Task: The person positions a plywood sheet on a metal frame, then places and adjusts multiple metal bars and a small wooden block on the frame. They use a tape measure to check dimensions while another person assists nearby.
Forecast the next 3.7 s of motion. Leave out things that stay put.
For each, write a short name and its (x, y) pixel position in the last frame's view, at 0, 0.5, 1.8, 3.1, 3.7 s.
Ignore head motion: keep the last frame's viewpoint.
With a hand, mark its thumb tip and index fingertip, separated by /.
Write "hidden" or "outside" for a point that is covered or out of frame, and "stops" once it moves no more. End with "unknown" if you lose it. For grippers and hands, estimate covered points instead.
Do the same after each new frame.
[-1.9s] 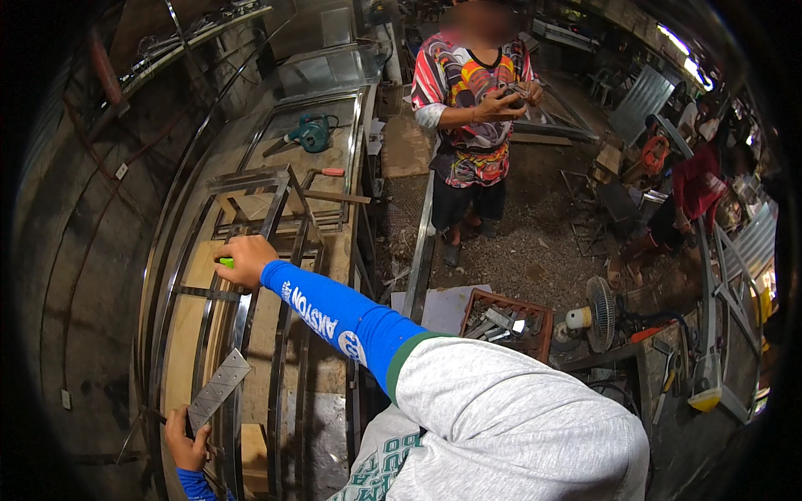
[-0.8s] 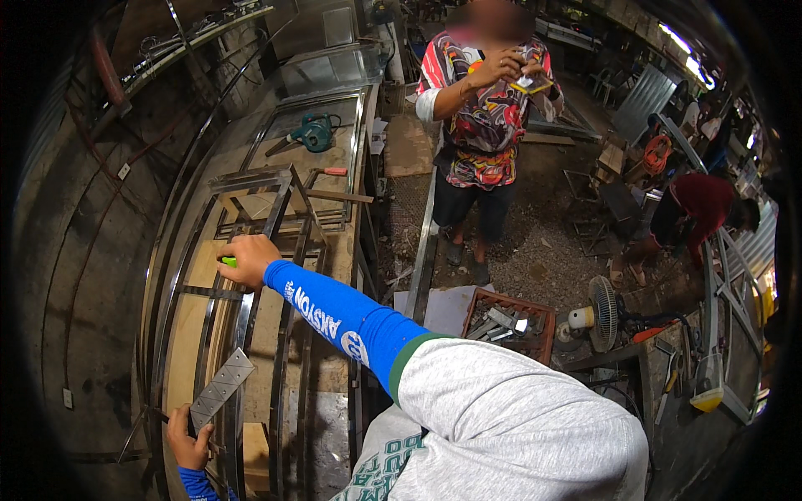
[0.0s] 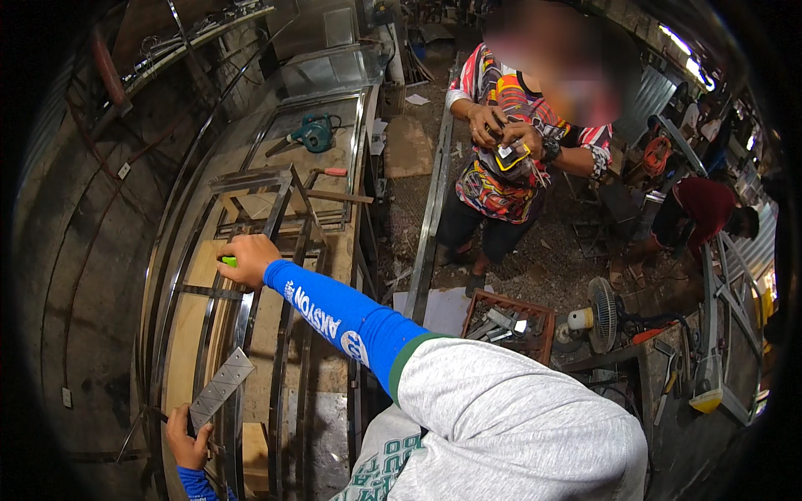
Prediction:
green tape measure: (231, 261) (232, 261) (232, 260) (251, 231) (250, 225)
right hand: (221, 266)/(225, 257) (222, 267)/(224, 256) (222, 267)/(225, 256) (249, 210)/(237, 224) (244, 207)/(235, 220)

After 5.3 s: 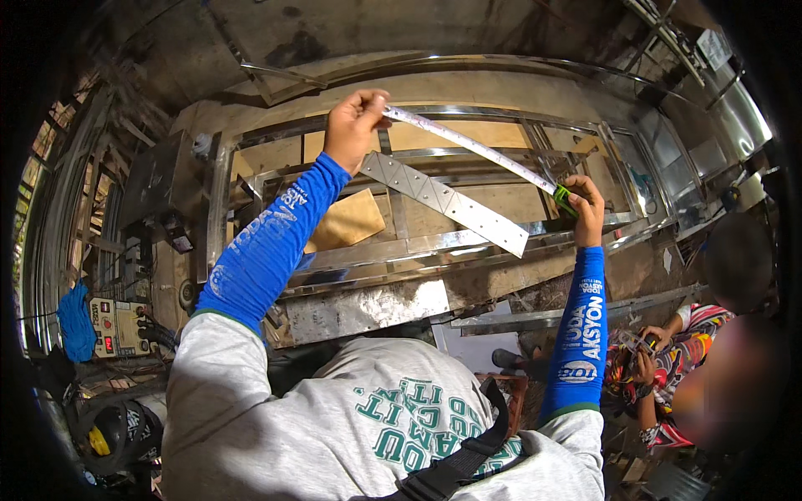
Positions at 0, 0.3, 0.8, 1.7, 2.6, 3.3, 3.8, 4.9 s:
green tape measure: (566, 199) (568, 188) (576, 183) (584, 188) (589, 193) (594, 185) (592, 183) (616, 183)
left hand: (381, 99)/(387, 96) (432, 164)/(437, 145) (460, 228)/(479, 203) (461, 224)/(477, 204) (460, 224)/(475, 205) (457, 225)/(472, 207) (456, 223)/(472, 204) (487, 230)/(496, 210)
right hand: (571, 196)/(563, 184) (583, 185)/(575, 171) (611, 172)/(580, 160) (604, 172)/(574, 167) (609, 176)/(595, 178) (621, 177)/(594, 166) (622, 178)/(592, 162) (628, 175)/(612, 163)

